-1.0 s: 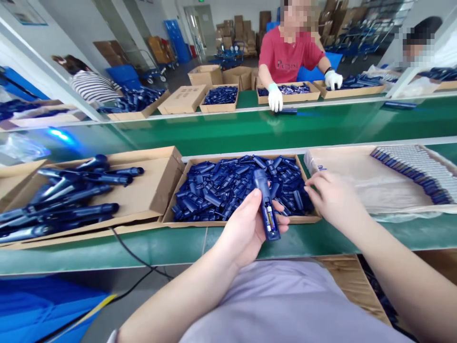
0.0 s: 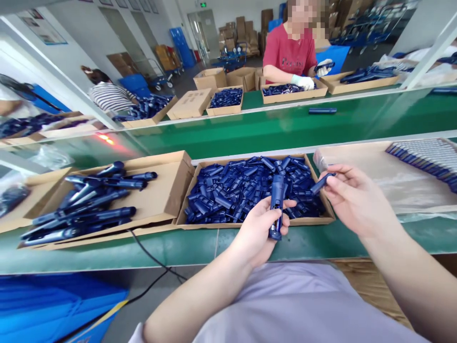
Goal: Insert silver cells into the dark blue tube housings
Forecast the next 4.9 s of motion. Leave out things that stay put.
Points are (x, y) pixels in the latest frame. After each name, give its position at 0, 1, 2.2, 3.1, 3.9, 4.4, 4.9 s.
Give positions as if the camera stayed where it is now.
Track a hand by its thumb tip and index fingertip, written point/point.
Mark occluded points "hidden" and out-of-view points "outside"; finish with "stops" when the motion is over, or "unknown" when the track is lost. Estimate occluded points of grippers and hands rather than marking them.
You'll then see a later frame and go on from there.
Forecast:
dark blue tube housing: (276, 207) (276, 207) (277, 217) (354, 131) stops
dark blue tube housing: (140, 177) (140, 177) (140, 177) (126, 184) (269, 222) (287, 223) (281, 217)
dark blue battery cover: (321, 183) (279, 222) (277, 230) hidden hidden hidden hidden
silver cell: hidden hidden hidden hidden hidden (332, 171) (285, 221)
left hand: (283, 213)/(285, 204) (271, 199)/(284, 195) (282, 213)/(290, 216) (142, 186)/(132, 190) (278, 194)/(280, 195) (290, 199)/(297, 207) (275, 195)/(285, 198)
right hand: (324, 181)/(325, 174) (285, 213)/(279, 209) (304, 188)/(294, 176) (282, 135)/(286, 135) (338, 176)/(334, 179) (343, 173)/(333, 171) (298, 230)/(290, 225)

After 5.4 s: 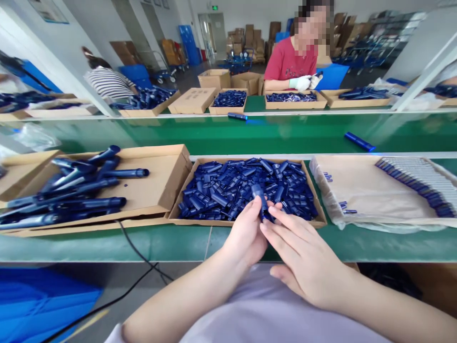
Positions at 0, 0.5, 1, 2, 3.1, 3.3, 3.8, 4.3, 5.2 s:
dark blue tube housing: (262, 205) (274, 217) (283, 219) (283, 223) (268, 209) (260, 210) (275, 213) (278, 212) (294, 196)
dark blue battery cover: hidden hidden hidden hidden hidden hidden (290, 216) (272, 234) (260, 213)
silver cell: (279, 226) (276, 230) (287, 229) (286, 232) (270, 220) (256, 224) (267, 227) hidden hidden
silver cell: hidden (344, 204) (333, 200) hidden hidden hidden hidden hidden hidden
silver cell: hidden hidden hidden hidden (272, 219) (260, 223) (271, 227) hidden hidden
left hand: (261, 198)/(268, 202) (271, 197)/(279, 199) (279, 202)/(285, 203) (282, 203)/(292, 210) (265, 196)/(270, 196) (255, 195)/(265, 198) (268, 202)/(277, 206) (270, 203)/(280, 207) (239, 223)/(247, 207)
right hand: (274, 266)/(264, 228) (341, 193)/(333, 191) (341, 207)/(336, 204) unknown

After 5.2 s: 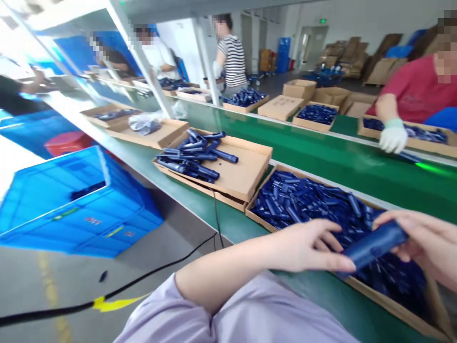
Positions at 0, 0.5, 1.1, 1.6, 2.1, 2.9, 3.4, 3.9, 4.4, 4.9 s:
dark blue tube housing: (371, 246) (394, 188) stops
dark blue tube housing: (224, 155) (225, 156) (337, 196) (376, 278) (370, 269) (358, 264) (385, 285) (407, 294) (385, 279) (399, 291)
silver cell: hidden hidden hidden outside (417, 302) (370, 283) hidden hidden hidden hidden
silver cell: hidden hidden hidden hidden hidden hidden outside outside (438, 318) (419, 315)
left hand: (348, 254)/(343, 237) (233, 155)/(228, 154) (382, 200)/(359, 199) (406, 259)/(416, 274) (390, 250)/(404, 263) (377, 245)/(387, 268) (408, 269)/(408, 277) (437, 292)/(426, 285) (401, 266)/(415, 283) (416, 275)/(421, 276)

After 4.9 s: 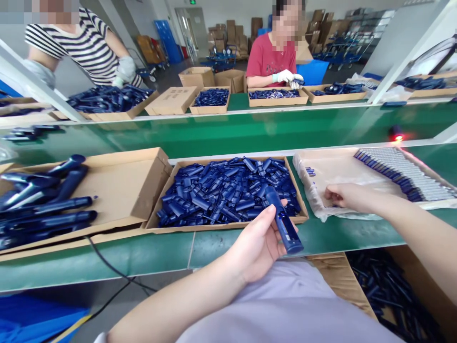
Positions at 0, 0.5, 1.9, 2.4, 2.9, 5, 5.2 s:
dark blue tube housing: (283, 220) (280, 220) (245, 223) (249, 214) (255, 208) (284, 153) (284, 153)
dark blue tube housing: (66, 205) (66, 205) (66, 205) (66, 205) (66, 205) (127, 168) (223, 211)
dark blue battery cover: hidden hidden hidden (269, 196) (245, 231) hidden hidden
silver cell: (328, 203) (325, 202) (220, 245) (230, 235) hidden hidden hidden
left hand: (275, 207)/(286, 203) (271, 207)/(281, 202) (226, 220)/(237, 225) (231, 211)/(241, 215) (241, 210)/(250, 212) (130, 166)/(116, 165) (231, 188)/(232, 195)
right hand: (336, 203)/(330, 204) (331, 194)/(335, 194) (266, 198)/(262, 196) (266, 205)/(264, 180) (253, 221)/(245, 219) (324, 202)/(320, 202) unknown

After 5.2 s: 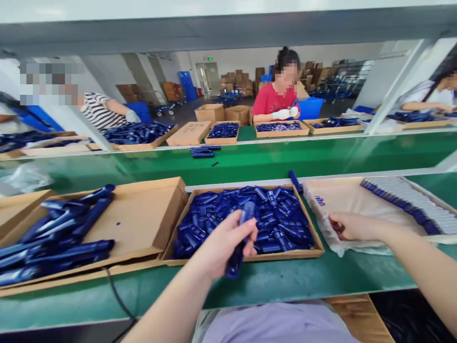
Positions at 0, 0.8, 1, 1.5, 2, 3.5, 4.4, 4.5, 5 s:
dark blue tube housing: (295, 181) (295, 181) (296, 181) (354, 170) stops
dark blue tube housing: (240, 240) (279, 254) (276, 256) (272, 252) (265, 255) (274, 256) (262, 239) (264, 244) (271, 253)
silver cell: hidden (311, 197) (301, 187) (317, 206) (285, 239) (274, 271) (263, 246) (265, 253) hidden
silver cell: hidden hidden hidden hidden hidden (324, 203) (266, 244) (269, 251) hidden
silver cell: hidden hidden hidden hidden hidden hidden hidden (325, 201) (323, 225)
left hand: (253, 218)/(252, 224) (275, 231)/(284, 232) (272, 232)/(281, 234) (271, 229)/(279, 232) (272, 229)/(276, 237) (272, 235)/(281, 234) (257, 226)/(268, 227) (258, 227)/(271, 230) (266, 231)/(282, 238)

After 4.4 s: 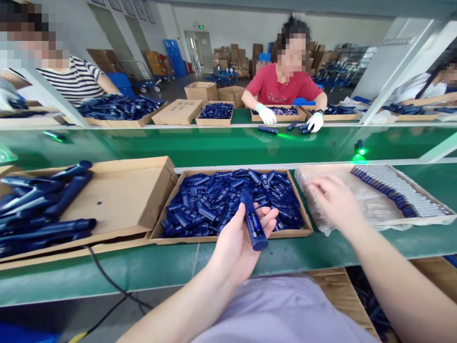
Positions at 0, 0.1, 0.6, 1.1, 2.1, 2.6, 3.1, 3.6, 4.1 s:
dark blue tube housing: (253, 220) (255, 224) (262, 233) (253, 232) (255, 235) (252, 223) (259, 225) (260, 223) (267, 227)
dark blue battery cover: hidden hidden hidden hidden (270, 233) (261, 238) (258, 245) (258, 243) (262, 245)
silver cell: hidden (316, 187) (313, 208) (254, 243) (254, 248) (253, 238) hidden hidden hidden
left hand: (248, 208)/(260, 209) (249, 209)/(262, 212) (258, 213)/(272, 220) (248, 212)/(258, 215) (247, 220)/(260, 223) (250, 215)/(256, 213) (254, 216)/(263, 220) (253, 215)/(266, 220) (257, 217)/(273, 232)
right hand: (310, 192)/(302, 193) (318, 191)/(315, 192) (310, 205)/(306, 198) (262, 254)/(254, 236) (270, 226)/(267, 221) (263, 225)/(261, 221) (264, 227)/(259, 226) (261, 228)/(260, 219) (269, 204)/(261, 206)

